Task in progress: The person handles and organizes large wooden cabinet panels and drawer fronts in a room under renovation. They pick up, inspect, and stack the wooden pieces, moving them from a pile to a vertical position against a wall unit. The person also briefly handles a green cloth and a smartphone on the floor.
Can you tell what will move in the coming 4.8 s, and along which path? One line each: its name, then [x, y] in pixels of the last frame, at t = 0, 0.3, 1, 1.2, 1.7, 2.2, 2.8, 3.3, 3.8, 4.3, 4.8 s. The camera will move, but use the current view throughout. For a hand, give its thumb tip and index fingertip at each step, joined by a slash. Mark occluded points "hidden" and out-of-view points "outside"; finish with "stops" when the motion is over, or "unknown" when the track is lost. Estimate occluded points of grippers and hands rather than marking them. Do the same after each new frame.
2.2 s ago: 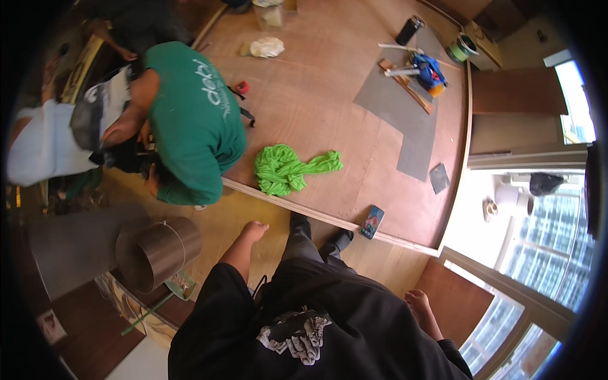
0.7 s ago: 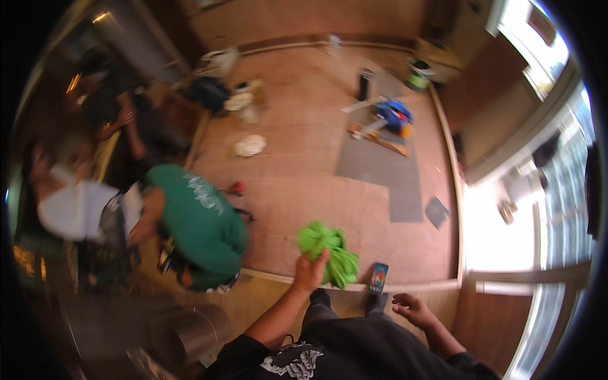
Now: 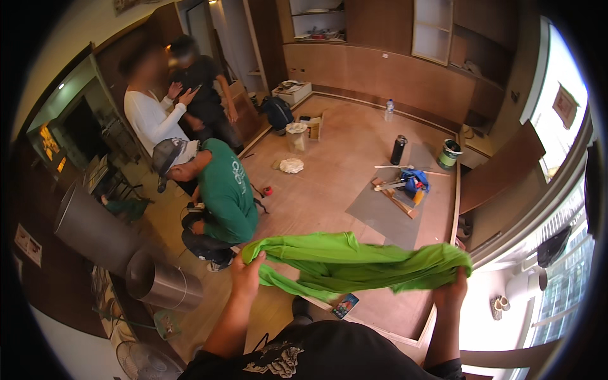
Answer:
bright green cloth: [356, 263] [383, 261] [443, 282] [433, 276] [387, 306] [354, 279] [303, 250] [304, 262] [302, 280] stops
left hand: [259, 251]/[260, 247] [245, 252]/[245, 244] [392, 281]/[390, 271] [405, 285]/[401, 269] [439, 295]/[450, 267] [317, 304]/[314, 280] [293, 257]/[291, 241] [299, 266]/[295, 258] [285, 277]/[281, 271] [308, 314]/[304, 316] [362, 327]/[349, 325]
right hand: [465, 262]/[454, 249] [507, 272]/[502, 253] [517, 259]/[522, 237] [481, 289]/[488, 263] [349, 323]/[345, 310] [373, 271]/[373, 259] [368, 325]/[378, 320] outside outside outside outside

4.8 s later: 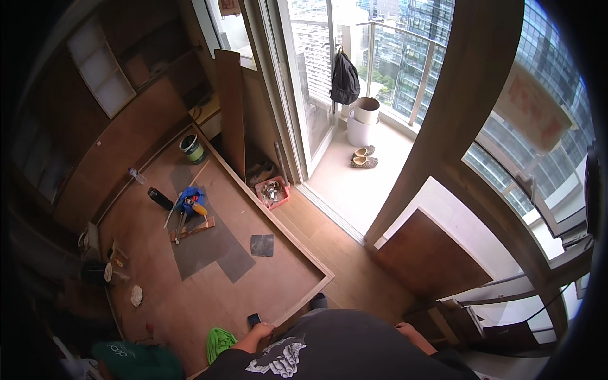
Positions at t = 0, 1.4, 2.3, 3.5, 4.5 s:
left hand: [277, 324]/[272, 332] [327, 353]/[329, 359] [318, 336]/[319, 343] [373, 324]/[377, 325] [414, 316]/[415, 316]
right hand: [390, 330]/[392, 331] [388, 259]/[389, 257] [327, 219]/[330, 218] [283, 254]/[283, 254] [280, 298]/[280, 297]

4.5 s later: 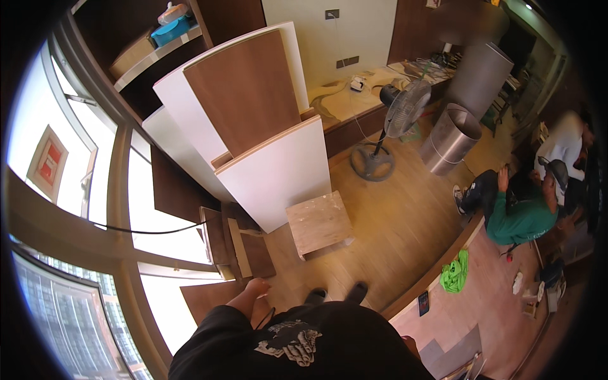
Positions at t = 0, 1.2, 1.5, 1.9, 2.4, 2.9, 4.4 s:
dark brown wooden panel: [247, 95] [247, 95] [247, 95] [247, 95] [237, 89] [227, 85] [228, 85]
left hand: [267, 291]/[265, 289] [274, 316]/[272, 317] [245, 241]/[249, 249] [214, 128]/[213, 129] [194, 99]/[197, 101] [185, 71]/[186, 75] [185, 73]/[183, 74]
right hand: [395, 339]/[394, 339] [422, 276]/[422, 276] [426, 269]/[426, 269] [406, 286]/[406, 286] [393, 274]/[394, 273] [389, 259]/[390, 260] [328, 213]/[334, 214]

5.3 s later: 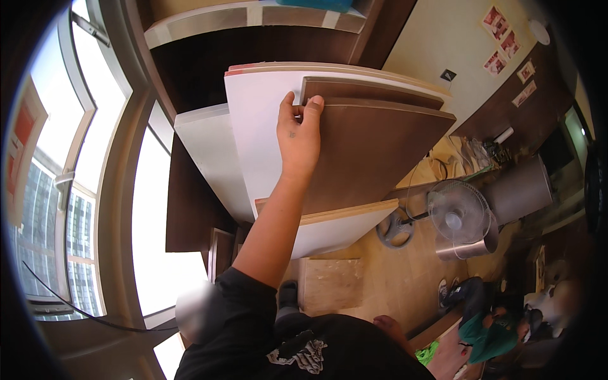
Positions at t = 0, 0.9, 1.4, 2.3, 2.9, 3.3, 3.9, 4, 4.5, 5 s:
dark brown wooden panel: [366, 154] [367, 163] [359, 164] [360, 169] [360, 173] [355, 178] [354, 177] [353, 180] [363, 174] [367, 169]
left hand: [317, 98]/[291, 95] [301, 158]/[301, 154] [297, 160]/[295, 155] [297, 170]/[295, 168] [302, 117]/[300, 101] [302, 126]/[302, 101] [309, 91]/[305, 73] [308, 90]/[307, 74] [306, 83]/[305, 80] [269, 124]/[268, 138]
right hand: [375, 322]/[374, 320] [373, 124]/[376, 107] [365, 129]/[371, 105] [366, 138]/[375, 109] [363, 143]/[374, 114] [363, 145]/[375, 116] [360, 145]/[373, 116] stops

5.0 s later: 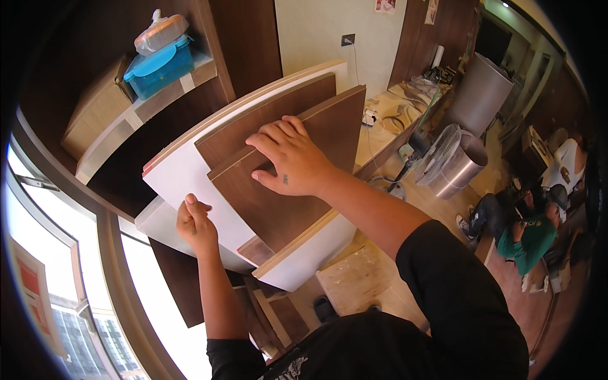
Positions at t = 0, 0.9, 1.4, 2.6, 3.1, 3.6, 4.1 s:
dark brown wooden panel: [290, 180] [282, 190] [281, 194] [284, 192] stops
left hand: [191, 194]/[200, 204] [226, 183]/[224, 175] [228, 183]/[224, 175] [228, 184]/[225, 176] stops
right hand: [259, 171]/[253, 142] [252, 152]/[254, 139] [250, 155]/[254, 138] [252, 155]/[257, 140] [253, 156]/[256, 140] stops

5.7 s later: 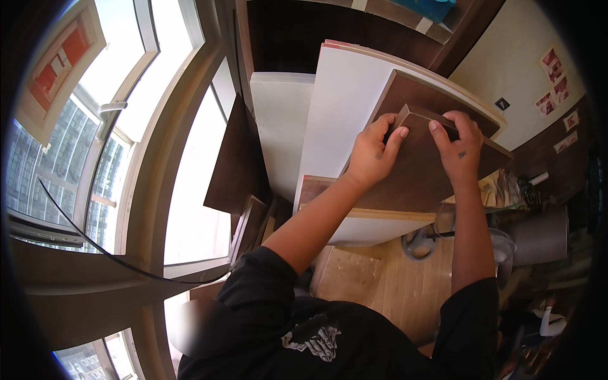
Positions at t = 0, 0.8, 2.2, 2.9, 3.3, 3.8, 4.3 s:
left hand: [403, 128]/[397, 119] [403, 127]/[398, 118] [260, 77]/[257, 82] [269, 160]/[262, 156] [286, 273]/[283, 272] [273, 281]/[269, 280] [319, 251]/[315, 241]
right hand: [436, 125]/[447, 117] [440, 124]/[445, 114] [441, 127]/[449, 117] [453, 121]/[450, 119] [434, 125]/[447, 114] [455, 108]/[450, 105] [459, 120]/[456, 114]

